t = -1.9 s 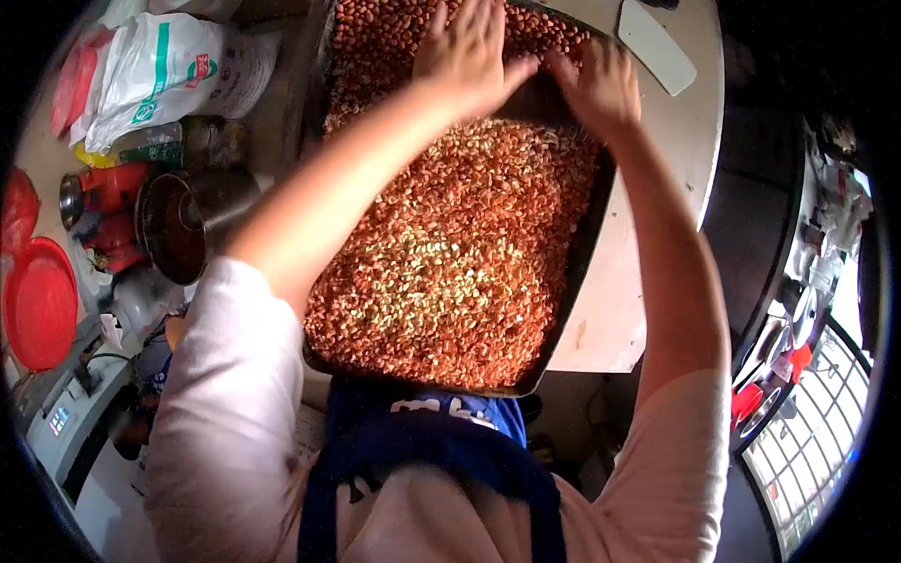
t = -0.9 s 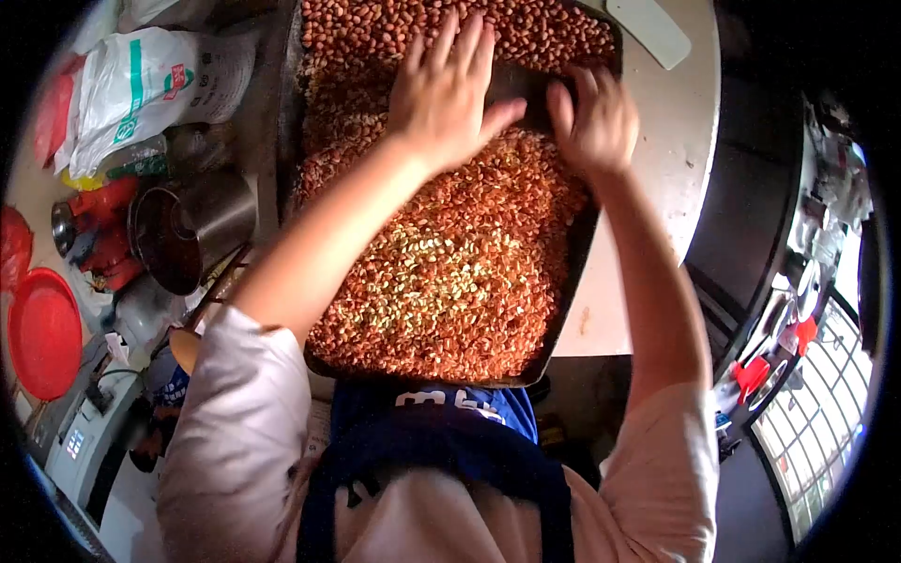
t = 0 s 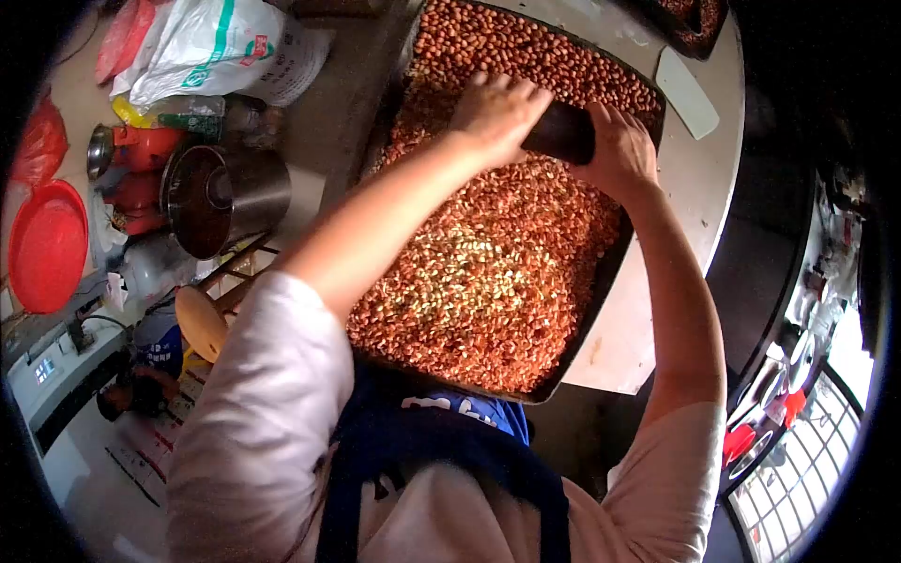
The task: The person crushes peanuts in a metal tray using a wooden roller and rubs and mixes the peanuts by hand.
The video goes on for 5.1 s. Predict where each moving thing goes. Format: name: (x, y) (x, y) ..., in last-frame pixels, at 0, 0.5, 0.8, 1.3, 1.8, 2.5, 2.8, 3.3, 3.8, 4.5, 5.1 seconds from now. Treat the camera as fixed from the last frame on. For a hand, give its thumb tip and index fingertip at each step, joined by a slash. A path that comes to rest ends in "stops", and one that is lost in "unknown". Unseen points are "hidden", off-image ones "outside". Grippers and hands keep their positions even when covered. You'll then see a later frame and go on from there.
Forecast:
wooden roller: (552, 129) (501, 60) (520, 79) (533, 129) (587, 100) (596, 130) (592, 172) (393, 253) (348, 234) (348, 236) (373, 241)
pile of crushed peanuts: (479, 267) (479, 267) (479, 267) (479, 267) (479, 267) (479, 267) (479, 267) (483, 257) (471, 253) (480, 283) (475, 293)
left hand: (512, 147)/(539, 92) (489, 26)/outside (511, 69)/(473, 8) (482, 150)/(500, 84) (583, 64)/(554, 4) (588, 133)/(579, 66) (535, 184)/(563, 124) (383, 285)/(374, 236) (352, 285)/(357, 245) (345, 283)/(354, 242) (343, 274)/(355, 243)
right hand: (574, 165)/(587, 106) (523, 24)/outside (527, 72)/(576, 44) (551, 163)/(573, 104) (603, 73)/(641, 55) (597, 117)/(636, 99) (626, 157)/(640, 133) (557, 187)/(567, 157) (460, 145)/(444, 101) (446, 299)/(425, 289) (488, 310)/(464, 282)

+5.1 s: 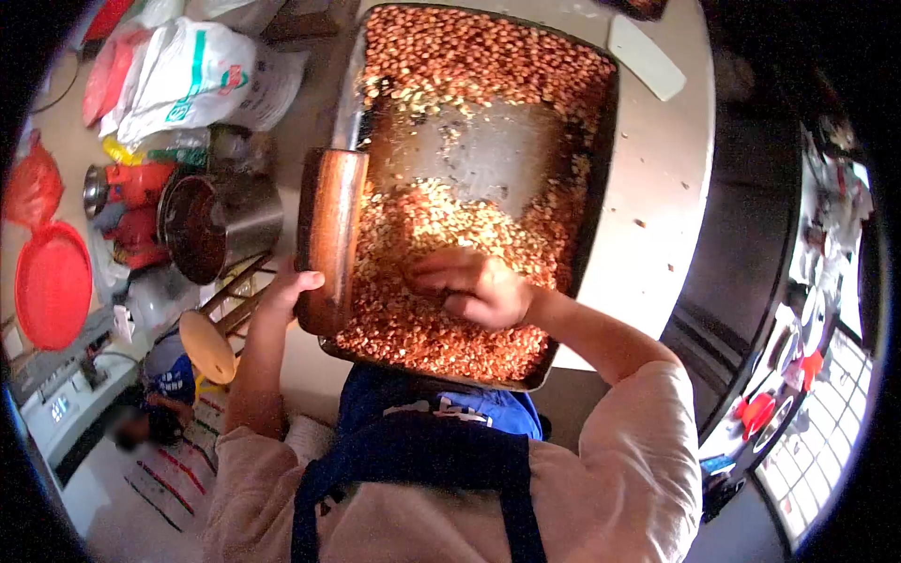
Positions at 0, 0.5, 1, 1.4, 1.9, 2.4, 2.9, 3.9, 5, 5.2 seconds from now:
wooden roller: (331, 236) (476, 139) (473, 201) (494, 117) (494, 117) (494, 117) (494, 117) (428, 142) (515, 108) (516, 129)
pile of whole peanuts: (486, 56) (486, 56) (486, 56) (482, 57) (482, 86) (480, 93) (470, 84) (476, 65) stops
left hand: (317, 276)/(330, 247) (428, 163)/(440, 96) (435, 182)/(453, 121) (448, 58)/(427, 13) (442, 75)/(411, 32) (462, 86)/(437, 41) (471, 117)/(443, 63) (444, 127)/(413, 72) (516, 77)/(468, 25) (523, 139)/(487, 73)
right hand: (457, 295)/(429, 269) (531, 206)/(557, 182) (533, 223)/(540, 189) (532, 69)/(560, 46) (550, 79)/(577, 64) (533, 78)/(552, 64) (504, 89)/(524, 67) (475, 132)/(514, 115) (532, 75)/(566, 51) (536, 122)/(566, 96)

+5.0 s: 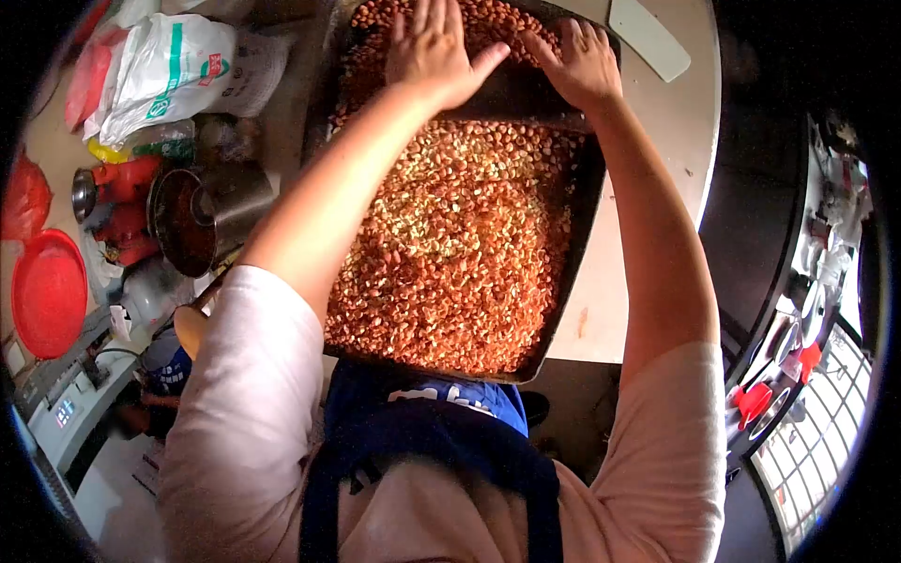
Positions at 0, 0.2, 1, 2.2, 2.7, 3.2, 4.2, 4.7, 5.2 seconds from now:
wooden roller: (501, 93) (501, 120) (486, 139) (341, 111) (311, 142) (390, 52) (365, 78) (378, 94) (493, 93)
left hand: (505, 56)/(450, 1) (513, 125)/(471, 52) (485, 169)/(495, 97) (383, 177)/(358, 105) (385, 205)/(359, 123) outside (410, 73)/(375, 12) (403, 123)/(391, 52) (505, 95)/(476, 27)
right hand: (523, 53)/(562, 27) (528, 105)/(562, 76) (524, 162)/(556, 101) (417, 159)/(447, 119) (414, 174)/(447, 108) outside (433, 69)/(480, 42) (430, 123)/(464, 57) (526, 75)/(563, 41)

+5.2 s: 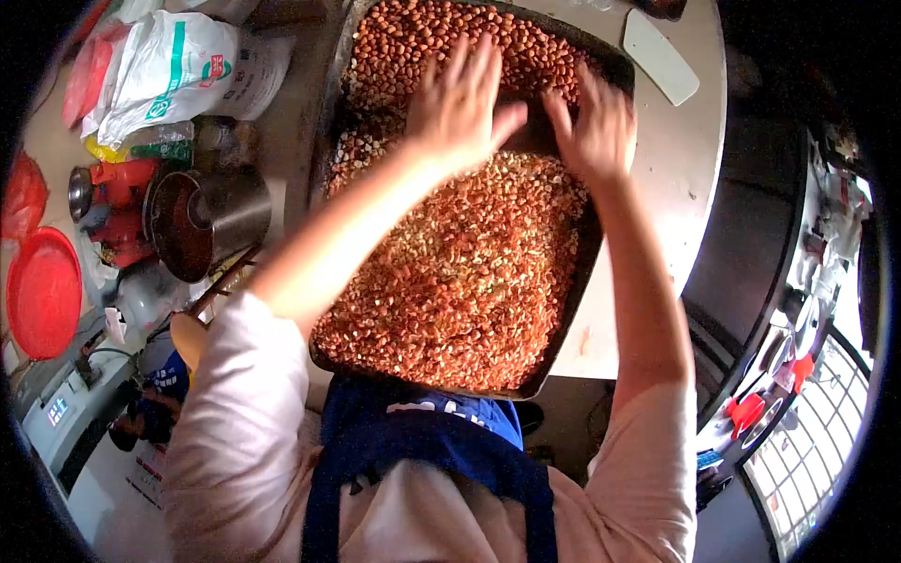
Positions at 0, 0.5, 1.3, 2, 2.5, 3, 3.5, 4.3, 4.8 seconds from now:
wooden roller: (521, 127) (523, 159) (520, 123) (426, 60) (427, 52) (439, 67) (474, 130) (528, 138) (534, 108)
left hand: (523, 121)/(498, 49) (527, 217)/(514, 136) (473, 141)/(497, 80) (414, 9)/outside outside (431, 5)/outside (432, 150)/(452, 83) (524, 184)/(510, 105) (537, 122)/(532, 44)
right hand: (545, 100)/(582, 67) (546, 178)/(582, 139) (546, 159)/(562, 95) (445, 8)/outside outside (473, 14)/outside (506, 173)/(527, 106) (556, 153)/(586, 126) (545, 103)/(590, 77)

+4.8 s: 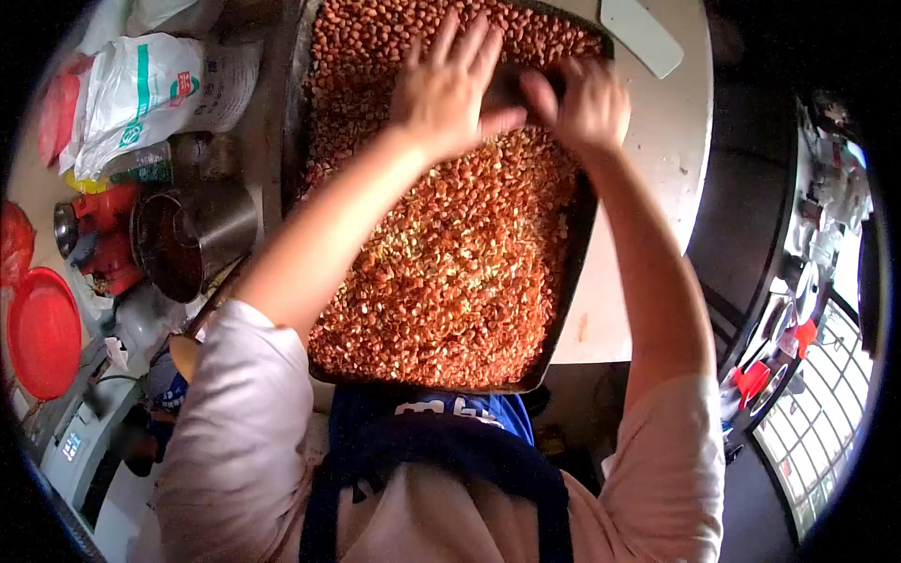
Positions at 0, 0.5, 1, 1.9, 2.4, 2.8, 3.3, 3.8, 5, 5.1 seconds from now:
wooden roller: (510, 93) (391, 204) (285, 239) (430, 110) (432, 209) (439, 180) (415, 168) (426, 172) stops
rectangular metal tray: (450, 183) (450, 183) (450, 183) (450, 183) (450, 183) (439, 198) (439, 183) stops
pile of whole peanuts: (456, 31) (456, 31) (456, 31) (456, 31) (456, 31) (456, 31) (456, 31) (435, 38) (434, 70) (433, 74)
pile of crushed peanuts: (442, 260) (431, 295) (409, 258) (423, 289) (416, 319) (424, 300) stops
left hand: (514, 108)/(500, 26) (390, 266)/(365, 216) (309, 299)/(313, 254) (395, 153)/(387, 81) (388, 232)/(395, 163) (302, 242)/(285, 218) (366, 137)/(344, 87) (368, 32)/(332, 5) (418, 61)/(367, 15) (424, 78)/(375, 21)
right hand: (521, 87)/(567, 55) (538, 118)/(560, 92) (385, 133)/(368, 87) (465, 204)/(450, 163) (452, 312)/(444, 281) (541, 328)/(558, 311) (418, 116)/(439, 90) (502, 30)/(537, 12) (482, 34)/(513, 12) (459, 57)/(483, 23)

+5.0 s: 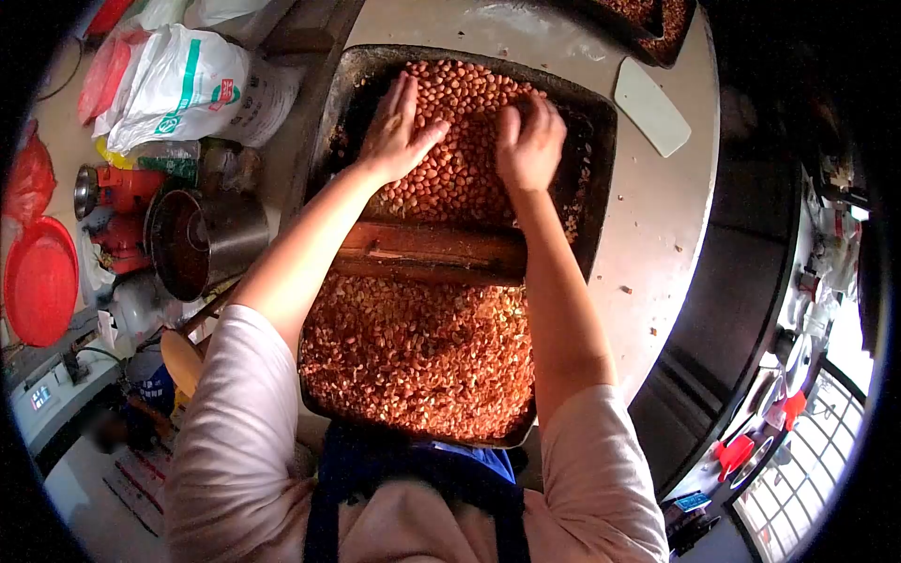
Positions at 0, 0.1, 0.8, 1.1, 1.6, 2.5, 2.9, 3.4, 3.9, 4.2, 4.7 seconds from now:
wooden roller: (428, 253) (428, 253) (389, 222) (370, 237) (370, 277) (488, 183) (481, 164) (455, 214) (386, 145) (343, 193) (374, 175)
pile of whole peanuts: (459, 138) (457, 142) (442, 122) stops
left hand: (445, 128)/(407, 73) (448, 145)/(413, 81) (427, 172)/(390, 101) (419, 217)/(390, 148) (410, 259)/(409, 187) (504, 168)/(465, 97) (513, 156)/(474, 78) (440, 206)/(462, 143) (392, 69)/(345, 39) (386, 227)/(355, 146) (422, 165)/(383, 90)
right hand: (507, 109)/(538, 90) (483, 129)/(509, 98) (459, 158)/(504, 136) (447, 206)/(485, 183) (428, 258)/(462, 193) (522, 151)/(553, 127) (519, 136)/(542, 110) (511, 217)/(526, 150) (424, 80)/(482, 24) (408, 210)/(449, 153) (446, 150)/(491, 118)

